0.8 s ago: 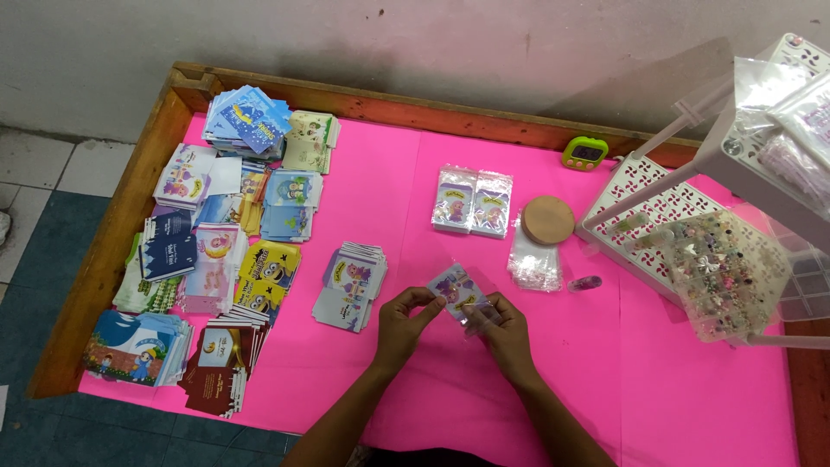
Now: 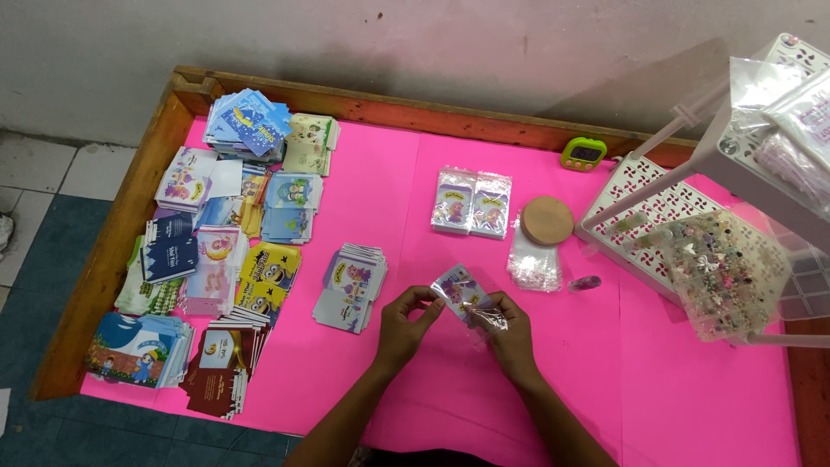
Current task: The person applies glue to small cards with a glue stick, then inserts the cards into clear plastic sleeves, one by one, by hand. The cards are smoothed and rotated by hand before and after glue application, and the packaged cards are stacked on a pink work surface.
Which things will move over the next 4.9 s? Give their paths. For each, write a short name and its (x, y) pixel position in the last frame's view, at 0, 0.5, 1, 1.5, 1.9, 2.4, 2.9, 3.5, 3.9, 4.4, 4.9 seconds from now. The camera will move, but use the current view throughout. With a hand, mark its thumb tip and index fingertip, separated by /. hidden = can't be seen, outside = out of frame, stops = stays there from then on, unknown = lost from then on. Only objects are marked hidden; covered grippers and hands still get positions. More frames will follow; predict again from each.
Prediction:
purple cartoon card: (460, 293) (456, 299) (460, 297) (459, 305) (458, 304) (460, 308) (463, 304) (464, 305) (448, 284) (448, 308) (438, 318)
clear plastic sleeve: (476, 307) (473, 308) (473, 304) (472, 310) (470, 308) (471, 311) (473, 307) (474, 307) (454, 280) (447, 300) (437, 312)
left hand: (444, 303)/(440, 299) (437, 299)/(433, 300) (437, 299)/(435, 302) (435, 295)/(437, 289) (439, 296)/(439, 280) (442, 297)/(444, 291) (438, 299)/(440, 292) (442, 300)/(440, 295) (434, 298)/(432, 287) (461, 312)/(451, 294) (444, 297)/(442, 296)
right hand: (470, 312)/(478, 309) (469, 318)/(476, 310) (475, 311)/(483, 310) (474, 314)/(479, 310) (474, 314)/(481, 308) (474, 315)/(480, 310) (477, 310)/(485, 309) (479, 309)/(487, 308) (517, 285)/(491, 280) (463, 316)/(463, 311) (455, 320)/(456, 332)

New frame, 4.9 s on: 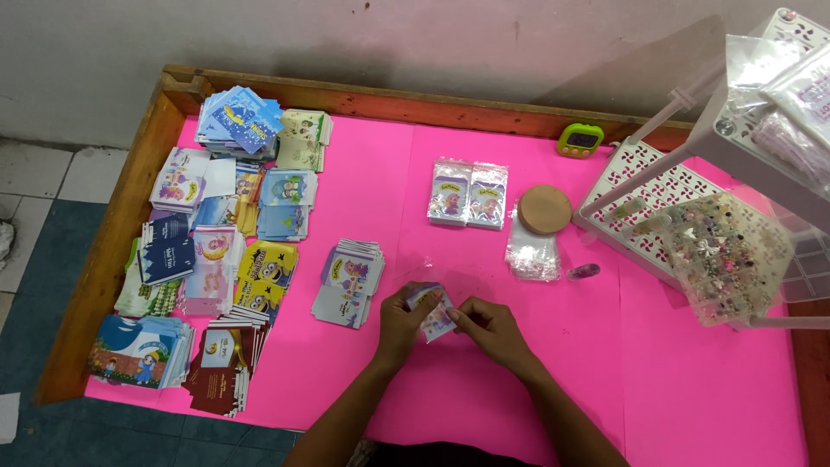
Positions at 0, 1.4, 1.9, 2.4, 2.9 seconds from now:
purple cartoon card: (434, 313) (473, 327) (461, 308) (465, 281) (461, 275)
clear plastic sleeve: (433, 306) (473, 326) (462, 302) (466, 273) (461, 269)
left hand: (439, 291)/(437, 290) (467, 322)/(467, 323) (457, 304)/(452, 310) (452, 302)/(447, 297) (448, 294)/(447, 298)
right hand: (452, 313)/(453, 326) (467, 295)/(466, 300) (464, 301)/(471, 308) (469, 296)/(473, 295) (473, 302)/(481, 281)

